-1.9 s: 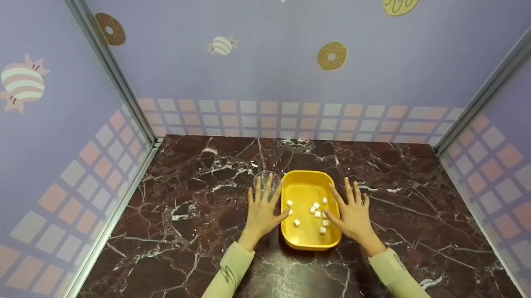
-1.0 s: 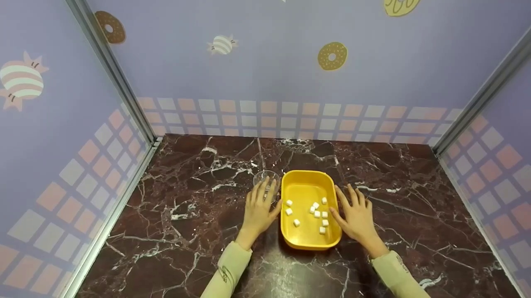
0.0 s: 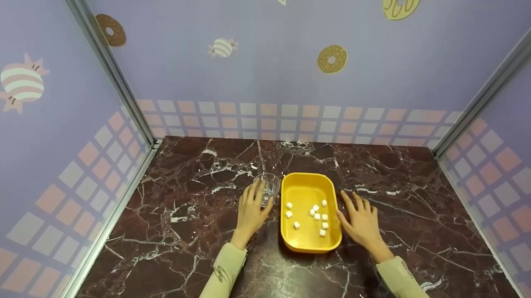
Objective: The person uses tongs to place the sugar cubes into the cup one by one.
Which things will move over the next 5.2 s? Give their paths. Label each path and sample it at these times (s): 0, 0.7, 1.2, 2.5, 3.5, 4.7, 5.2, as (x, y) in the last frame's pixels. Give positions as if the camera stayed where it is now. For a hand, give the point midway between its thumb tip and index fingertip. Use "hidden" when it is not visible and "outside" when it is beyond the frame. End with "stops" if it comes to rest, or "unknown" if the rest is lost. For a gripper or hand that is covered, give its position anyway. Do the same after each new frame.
left hand: (265, 186) (259, 182) (257, 181) (259, 176) (263, 182) stops
right hand: (336, 198) (342, 198) (344, 199) (348, 201) (349, 201) stops

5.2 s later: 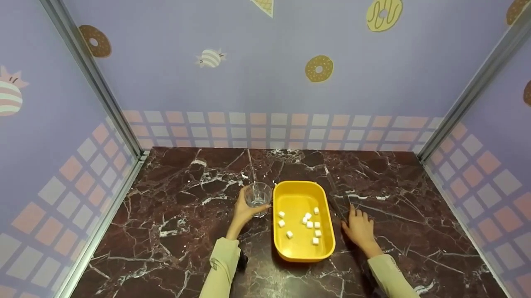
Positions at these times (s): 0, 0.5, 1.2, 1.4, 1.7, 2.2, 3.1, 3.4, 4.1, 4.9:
metal tongs: (339, 212) (340, 213) (342, 215) (344, 215) (345, 214) (347, 211) (345, 206) (342, 203) (333, 198) (310, 200)
right hand: (344, 209) (345, 210) (348, 213) (350, 214) (350, 213) (352, 209) (350, 203) (347, 201) (336, 197) (314, 201)

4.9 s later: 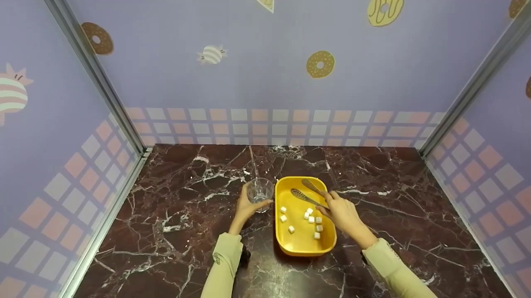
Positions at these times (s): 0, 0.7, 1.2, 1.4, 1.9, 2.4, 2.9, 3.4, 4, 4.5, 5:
metal tongs: (312, 195) (305, 201) (302, 203) (301, 203) (300, 205) (300, 208) (299, 210) (299, 211) (301, 209) (304, 204) (306, 199)
white sugar cube: (283, 209) (283, 209) (283, 209) (283, 209) (283, 209) (283, 209) (283, 209) (284, 211) (287, 208) (291, 203) (292, 196)
right hand: (316, 196) (308, 202) (305, 205) (304, 205) (303, 207) (302, 211) (303, 212) (302, 212) (305, 211) (309, 206) (311, 201)

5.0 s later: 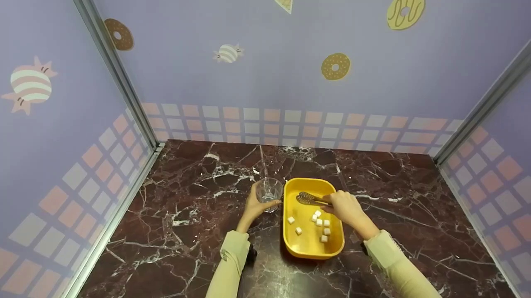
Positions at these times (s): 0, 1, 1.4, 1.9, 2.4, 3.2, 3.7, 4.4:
metal tongs: (315, 201) (298, 190) (289, 193) (283, 200) (282, 199) (299, 194) (312, 195) (316, 211)
clear glass cup: (269, 194) (269, 197) (270, 200) (269, 203) stops
left hand: (267, 187) (267, 191) (268, 196) stops
right hand: (320, 204) (305, 193) (297, 196) (290, 203) (290, 203) (302, 195) (316, 196) (318, 212)

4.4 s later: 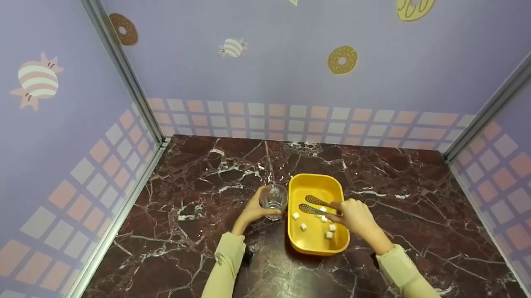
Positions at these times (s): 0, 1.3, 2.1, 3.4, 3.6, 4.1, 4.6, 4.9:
metal tongs: (321, 208) (318, 226) (319, 228) (323, 217) (324, 212) (317, 199) (304, 192) (294, 192)
white sugar cube: (304, 226) hidden (303, 226) (308, 215) (308, 209) (301, 197) hidden hidden
right hand: (323, 208) (322, 229) (323, 230) (326, 219) (327, 213) (321, 201) (306, 192) (300, 193)

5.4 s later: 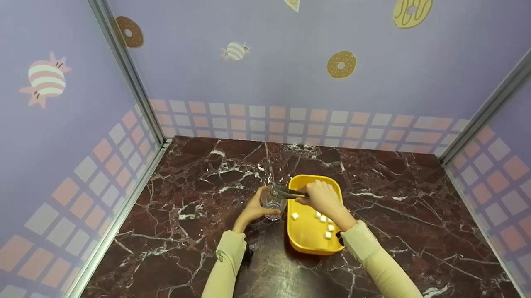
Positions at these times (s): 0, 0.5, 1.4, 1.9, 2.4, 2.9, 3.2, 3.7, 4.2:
metal tongs: (290, 194) (288, 196) (291, 195) (298, 194) (307, 193) (315, 194) (320, 197) (323, 201) (327, 207)
right hand: (295, 195) (294, 198) (299, 198) (306, 198) (310, 194) (318, 194) (322, 198) (326, 203) (330, 208)

